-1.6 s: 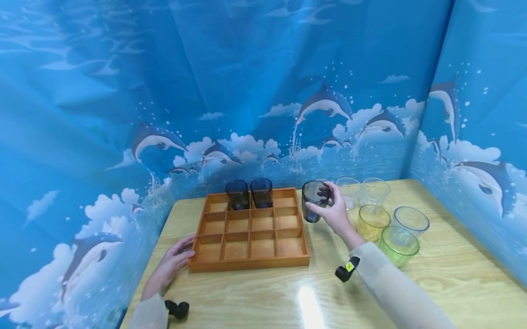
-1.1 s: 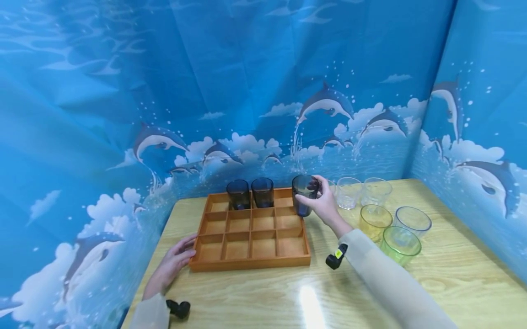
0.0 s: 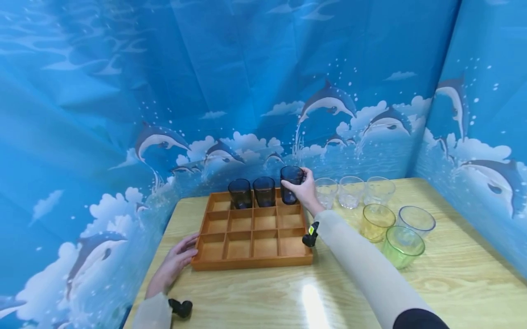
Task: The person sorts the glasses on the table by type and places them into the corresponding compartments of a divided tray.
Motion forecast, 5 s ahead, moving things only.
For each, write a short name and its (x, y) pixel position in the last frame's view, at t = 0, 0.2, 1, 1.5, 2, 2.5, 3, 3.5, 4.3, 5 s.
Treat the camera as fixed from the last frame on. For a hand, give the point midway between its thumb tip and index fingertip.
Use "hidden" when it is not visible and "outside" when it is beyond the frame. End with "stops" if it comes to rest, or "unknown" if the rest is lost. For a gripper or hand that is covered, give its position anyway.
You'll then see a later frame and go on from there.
right hand: (292, 174) (291, 176) (289, 183) (293, 183) (298, 186) (303, 190) (310, 197) (319, 204) (336, 213) (371, 219)

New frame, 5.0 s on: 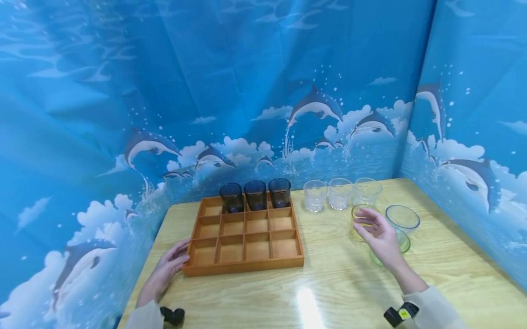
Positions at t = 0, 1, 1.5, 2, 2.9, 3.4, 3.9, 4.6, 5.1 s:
green glass: (394, 244) (394, 244) (389, 245) (389, 244) (386, 243) (371, 238) (347, 232) (319, 227) (295, 220)
right hand: (358, 218) (408, 233) (400, 239) (394, 240) (390, 237) (373, 235) (350, 230) (320, 225) (294, 219)

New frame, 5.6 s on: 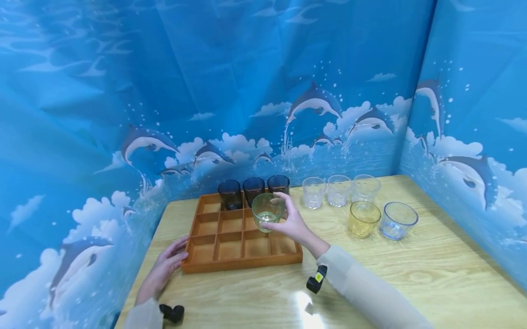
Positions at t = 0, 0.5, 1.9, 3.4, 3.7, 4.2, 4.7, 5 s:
green glass: (268, 211) (254, 208) (235, 211) (230, 218) stops
right hand: (268, 208) (254, 205) (236, 207) (236, 212) (240, 210) (250, 211) (261, 215) (267, 216)

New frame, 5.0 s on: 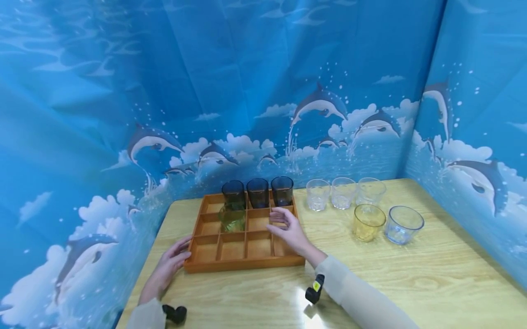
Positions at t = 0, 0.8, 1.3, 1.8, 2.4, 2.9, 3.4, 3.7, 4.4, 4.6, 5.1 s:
right hand: (270, 218) (287, 221) (300, 225) (314, 226) (332, 228) (348, 229) (367, 229) (376, 229) (380, 223) (378, 222) (373, 217)

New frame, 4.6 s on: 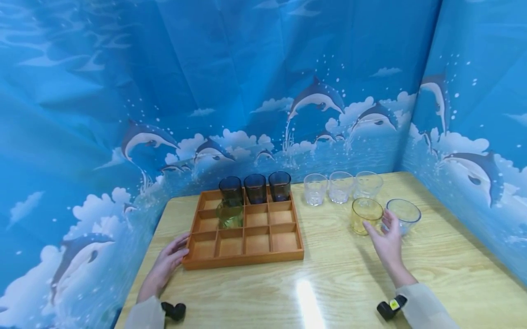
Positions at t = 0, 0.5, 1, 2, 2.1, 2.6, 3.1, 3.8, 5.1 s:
yellow glass: (366, 216) (365, 214) (363, 212) (358, 211) (357, 211) (351, 210) (340, 212) (324, 211) (287, 208)
right hand: (376, 216) (370, 211) (367, 207) (359, 205) (358, 206) (351, 207) (341, 209) (322, 208) (287, 207)

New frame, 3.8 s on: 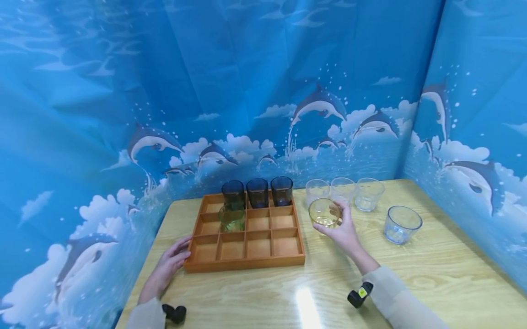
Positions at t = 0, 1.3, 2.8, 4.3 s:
yellow glass: (325, 215) (290, 212) (261, 208) (259, 214)
right hand: (324, 213) (289, 210) (261, 204) (261, 210)

